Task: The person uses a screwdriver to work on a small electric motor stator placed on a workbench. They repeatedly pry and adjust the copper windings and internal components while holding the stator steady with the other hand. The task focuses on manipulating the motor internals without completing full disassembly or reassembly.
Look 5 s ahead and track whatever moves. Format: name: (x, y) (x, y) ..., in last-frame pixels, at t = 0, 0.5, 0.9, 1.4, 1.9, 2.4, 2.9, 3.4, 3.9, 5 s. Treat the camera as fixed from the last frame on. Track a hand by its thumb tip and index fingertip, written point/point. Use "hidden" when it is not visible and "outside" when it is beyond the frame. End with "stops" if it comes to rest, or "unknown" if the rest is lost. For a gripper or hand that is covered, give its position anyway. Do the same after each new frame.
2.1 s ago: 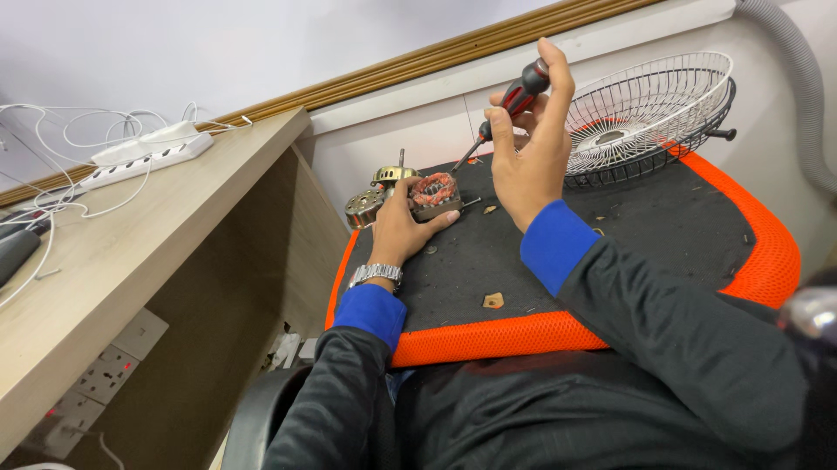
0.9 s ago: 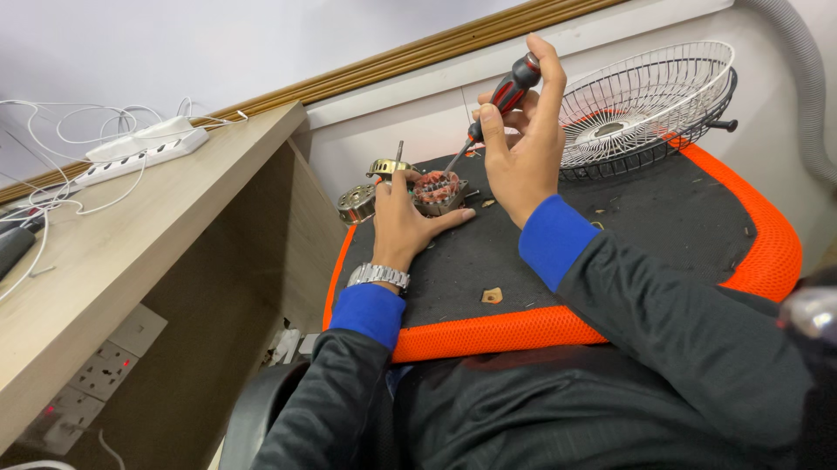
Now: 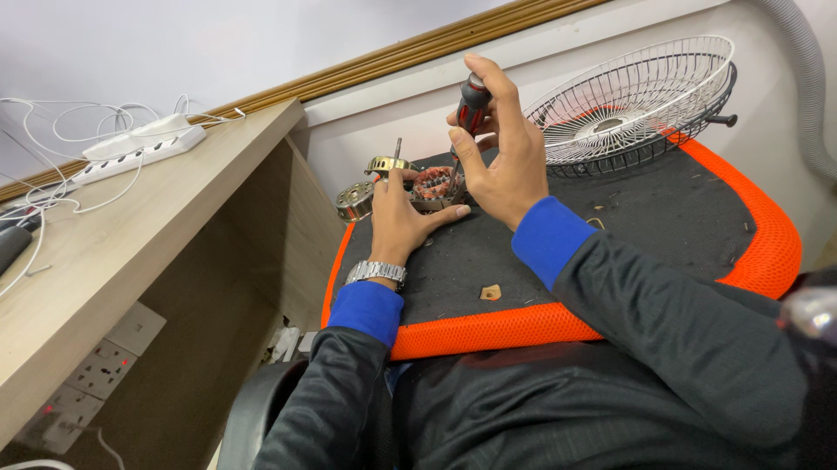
silver perforated motor end cover: (354, 202) (354, 202) (364, 198) (374, 201) stops
left hand: (466, 215)/(413, 180) (455, 191)/(411, 181) (340, 180)/(309, 196) (358, 183)/(336, 193) (453, 194)/(432, 160) (460, 212)/(436, 166) (460, 212)/(430, 164) (461, 212)/(435, 169) (461, 211)/(433, 167) (455, 211)/(424, 162)
right hand: (453, 130)/(473, 61) (449, 126)/(472, 60) (449, 126)/(472, 63) (455, 121)/(479, 61) (460, 111)/(485, 51) (476, 103)/(482, 52) (458, 115)/(467, 65) (482, 105)/(484, 54) (477, 104)/(487, 52) (473, 99)/(493, 48)

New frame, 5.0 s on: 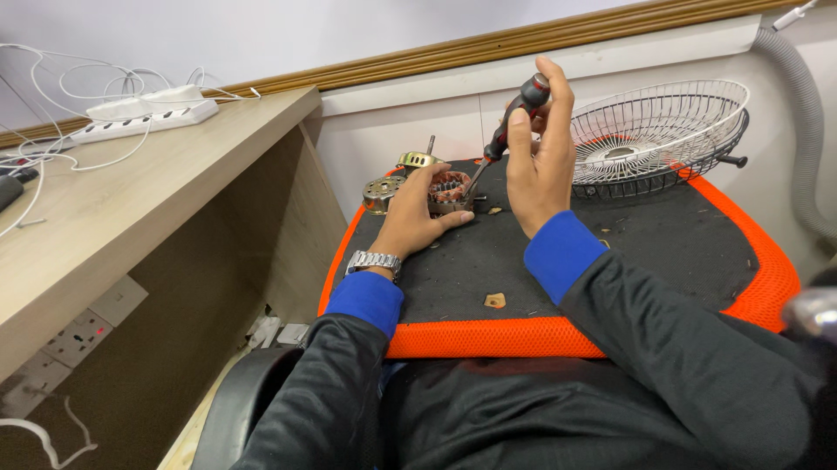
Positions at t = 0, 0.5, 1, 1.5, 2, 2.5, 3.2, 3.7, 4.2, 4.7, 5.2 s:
right hand: (512, 112)/(540, 66) (495, 118)/(524, 69) (516, 117)/(530, 69) (503, 119)/(527, 73) (513, 119)/(531, 71) (509, 116)/(528, 72) (524, 116)/(534, 70) (509, 118)/(533, 73) (528, 113)/(542, 67) (513, 120)/(540, 68) (504, 117)/(534, 70)

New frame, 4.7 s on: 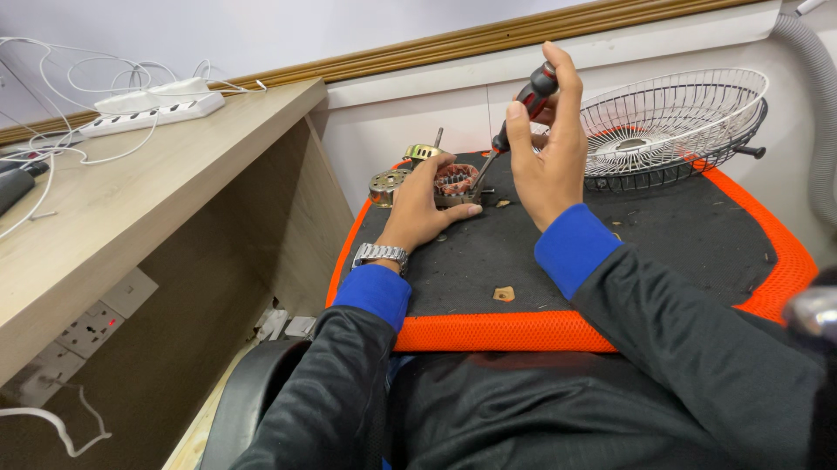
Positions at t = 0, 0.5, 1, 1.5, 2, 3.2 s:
red and black screwdriver: (519, 115) (519, 118) (526, 115) (527, 117) (527, 113) (542, 124)
right hand: (523, 108)/(551, 54) (514, 105)/(545, 56) (546, 101)/(558, 52) (541, 99)/(559, 49) (521, 105)/(566, 52) (506, 102)/(513, 115)

